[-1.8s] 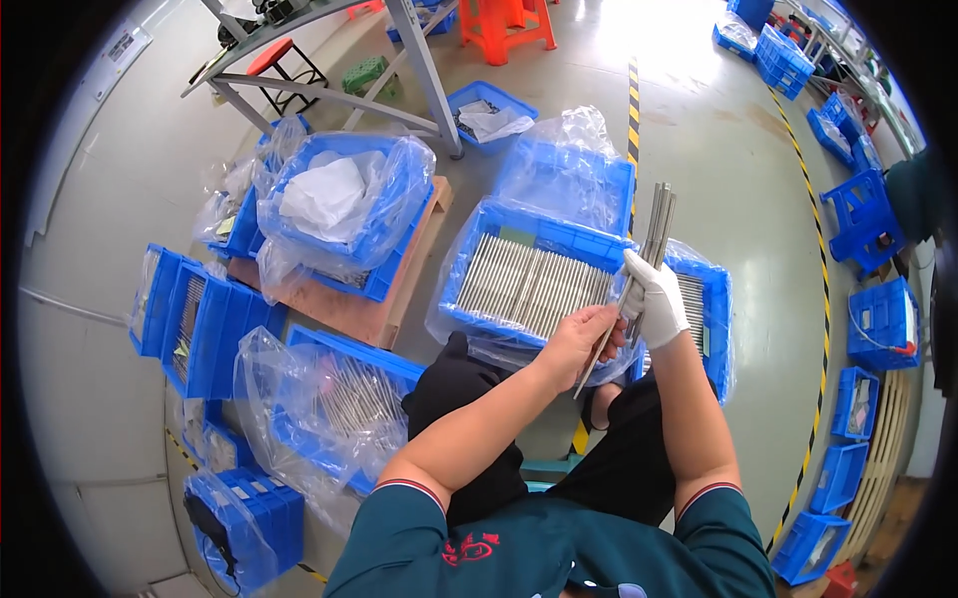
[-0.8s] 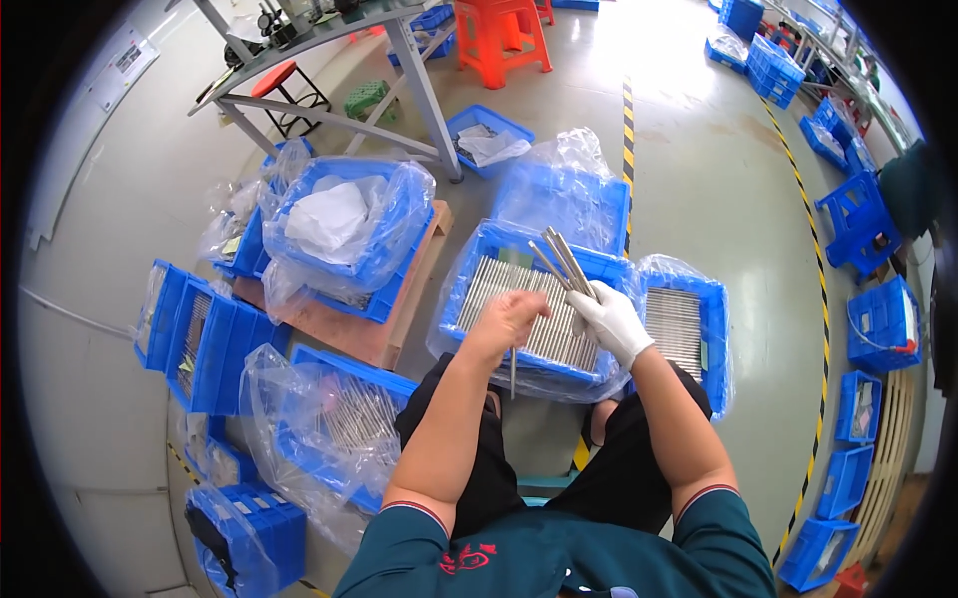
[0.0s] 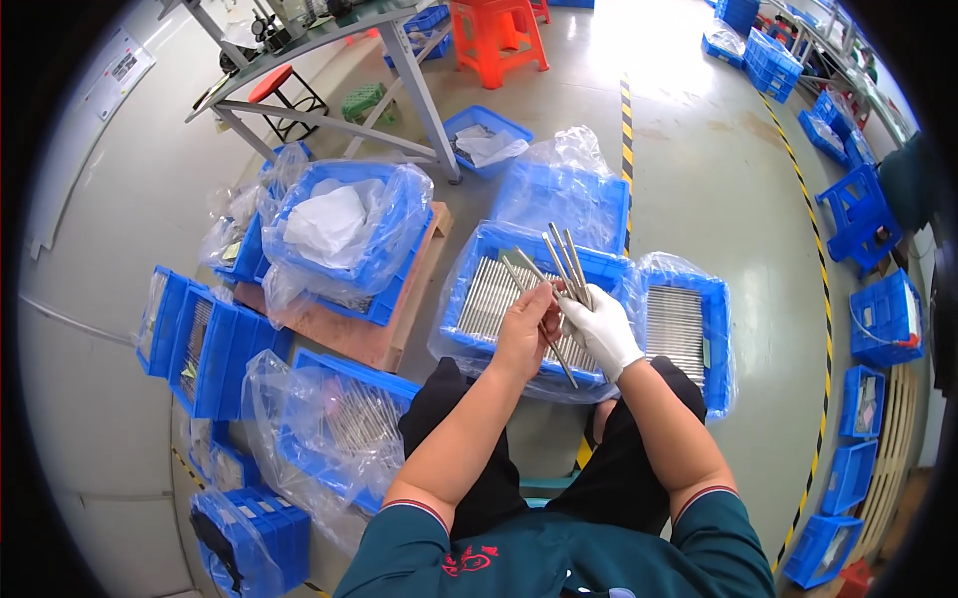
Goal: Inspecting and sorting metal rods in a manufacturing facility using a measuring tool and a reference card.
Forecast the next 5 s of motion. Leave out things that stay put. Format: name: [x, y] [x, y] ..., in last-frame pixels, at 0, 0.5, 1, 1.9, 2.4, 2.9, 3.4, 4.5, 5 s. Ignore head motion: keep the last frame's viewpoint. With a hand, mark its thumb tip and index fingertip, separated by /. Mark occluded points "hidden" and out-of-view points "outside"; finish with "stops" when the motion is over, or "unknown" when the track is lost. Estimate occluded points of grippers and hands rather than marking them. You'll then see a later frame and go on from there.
bundle of metal rods: [569, 292] [583, 286] [580, 294] [649, 281] [572, 297] [543, 309] [559, 313] [576, 327] [577, 325]
left hand: [544, 287]/[560, 286] [552, 295]/[562, 300] [536, 283]/[544, 296] [567, 319]/[577, 345] [563, 314]/[576, 333] [502, 270]/[525, 274] [548, 287]/[558, 293] [573, 312]/[581, 335] [573, 310]/[578, 335]
right hand: [566, 298]/[560, 296] [570, 287]/[567, 292] [573, 287]/[571, 294] [646, 239]/[644, 262] [565, 288]/[567, 300] [564, 316]/[565, 322] [561, 304]/[556, 314] [574, 279]/[577, 296] [576, 278]/[579, 293]

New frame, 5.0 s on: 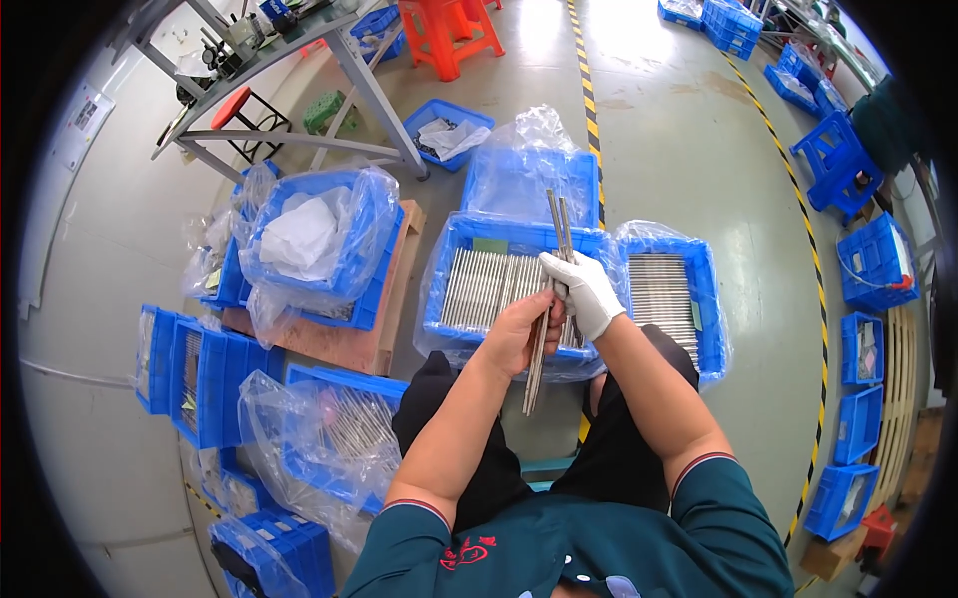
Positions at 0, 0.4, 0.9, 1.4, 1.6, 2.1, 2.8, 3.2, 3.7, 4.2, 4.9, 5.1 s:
bundle of metal rods: [551, 303] [559, 301] [562, 301] [567, 301] [568, 303] [567, 304] [574, 312] [549, 320] [500, 307] [501, 303] [514, 306] [509, 307]
left hand: [545, 289]/[554, 314] [553, 303]/[564, 323] [556, 302]/[568, 323] [560, 298]/[572, 321] [558, 300]/[564, 327] [557, 302]/[565, 324] [555, 312]/[564, 336] [540, 295]/[552, 317] [467, 263]/[489, 269] [462, 262]/[488, 264] [515, 277]/[531, 283] [505, 272]/[520, 280]
right hand: [544, 257]/[549, 271] [559, 239]/[564, 257] [567, 234]/[570, 254] [578, 219]/[580, 239] [575, 221]/[577, 242] [575, 221]/[578, 242] [623, 201]/[619, 223] [541, 258]/[548, 274] [541, 294]/[546, 309] [542, 298]/[556, 310] [529, 292]/[533, 308] [530, 291]/[531, 309]

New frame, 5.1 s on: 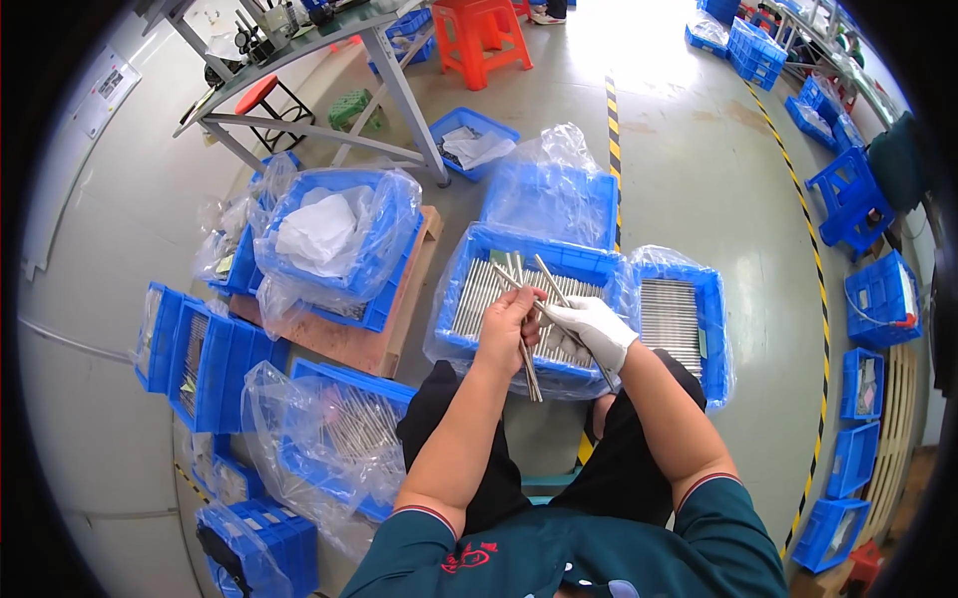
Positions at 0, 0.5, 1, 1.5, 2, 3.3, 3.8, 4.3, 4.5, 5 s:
bundle of metal rods: [528, 321] [525, 318] [535, 322] [561, 335] [556, 355] [529, 316] [517, 317] [525, 318] [538, 319] [554, 338]
left hand: [527, 287]/[540, 296] [519, 284]/[533, 283] [538, 293]/[551, 305] [558, 302]/[573, 331] [555, 309]/[568, 336] [522, 284]/[538, 288] [507, 278]/[524, 281] [526, 284]/[540, 288] [542, 291]/[554, 299] [562, 306]/[569, 327]
right hand: [550, 308]/[549, 325] [550, 316]/[556, 332] [551, 303]/[550, 324] [572, 271]/[572, 290] [627, 241]/[625, 265] [549, 308]/[544, 291] [547, 317]/[542, 333] [549, 310]/[552, 333] [549, 300]/[548, 320] [565, 272]/[566, 293]

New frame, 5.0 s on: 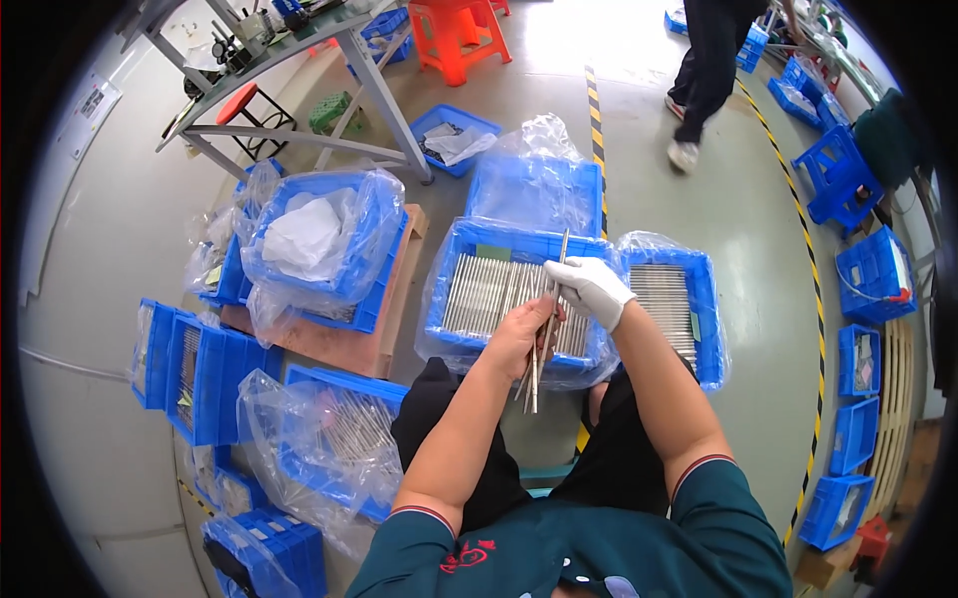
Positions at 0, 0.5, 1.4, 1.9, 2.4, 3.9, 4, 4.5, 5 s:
bundle of metal rods: [543, 329] [560, 334] [575, 335] [589, 285] [513, 285] [497, 301] [497, 301] hidden hidden
left hand: [550, 296]/[558, 317] [566, 312]/[569, 335] [566, 299]/[578, 326] [499, 285]/[519, 300] [545, 304]/[561, 339] [552, 312]/[567, 348] [552, 317]/[565, 352] [566, 316]/[577, 348] [564, 315]/[577, 339]
right hand: [551, 262]/[554, 283] [597, 226]/[593, 248] [566, 289]/[580, 313] [567, 239]/[574, 250] [507, 309]/[510, 307] [503, 329]/[493, 304] [502, 328]/[493, 305] [514, 268]/[518, 260] [692, 266]/[692, 258]

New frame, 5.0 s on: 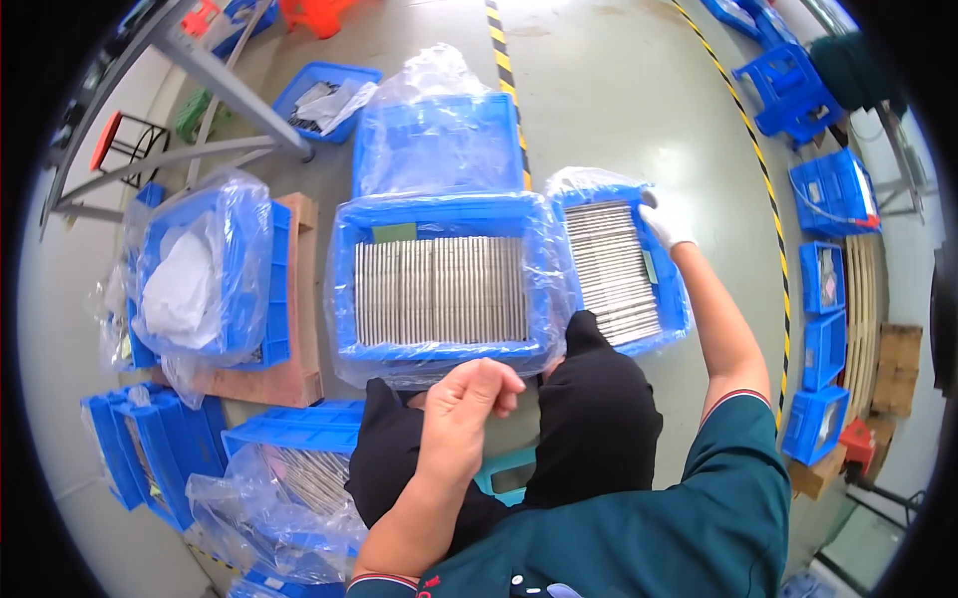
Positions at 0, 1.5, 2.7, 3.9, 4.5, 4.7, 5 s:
bundle of metal rods: hidden [610, 331] [609, 328] [479, 320] [485, 324] [484, 315] [483, 316]
left hand: [487, 365]/[513, 387] [489, 337]/[510, 363] [491, 342]/[510, 365] [322, 335]/[342, 335] [391, 322]/[428, 320] [425, 320]/[457, 318] [421, 319]/[455, 316]
right hand: [636, 208]/[635, 196] [621, 321]/[619, 318] [621, 316]/[621, 317] [495, 350]/[507, 340] [490, 350]/[496, 350] [487, 342]/[492, 345] [483, 344]/[486, 345]

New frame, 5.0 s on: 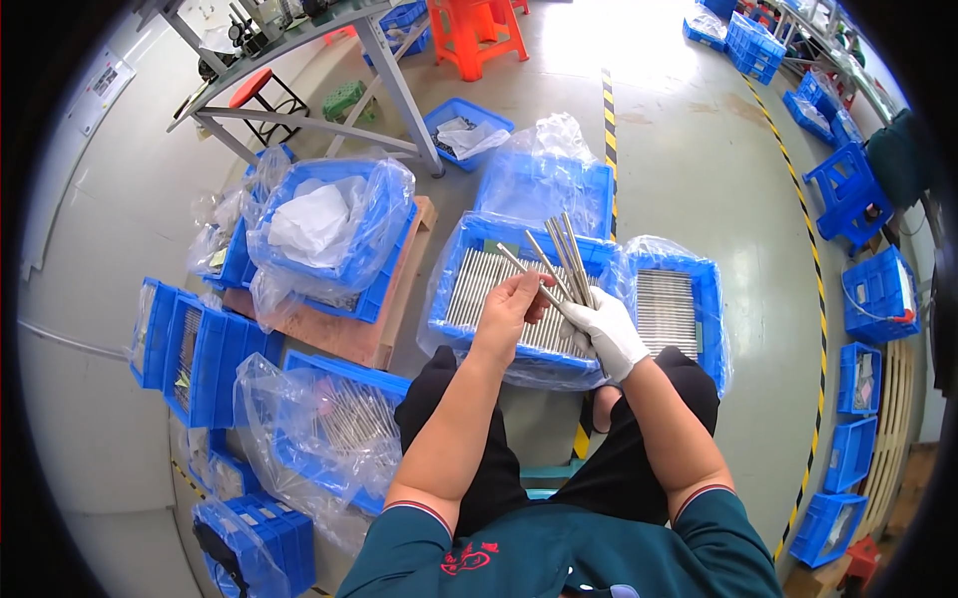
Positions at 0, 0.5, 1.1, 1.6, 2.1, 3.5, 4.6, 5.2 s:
bundle of metal rods: [572, 287] [570, 284] [589, 291] [597, 306] [520, 352] [550, 291] [569, 286] [614, 247]
left hand: [532, 273]/[552, 285] [530, 271]/[548, 279] [483, 271]/[508, 288] [546, 302]/[565, 319] [490, 269]/[478, 292] [465, 258]/[481, 249] [537, 278]/[552, 282] [573, 300]/[586, 320]
right hand: [568, 303]/[569, 309] [561, 299]/[562, 306] [579, 286]/[577, 305] [605, 268]/[612, 260] [548, 374]/[541, 392] [557, 331]/[554, 330] [562, 302]/[562, 311] [600, 246]/[593, 258]

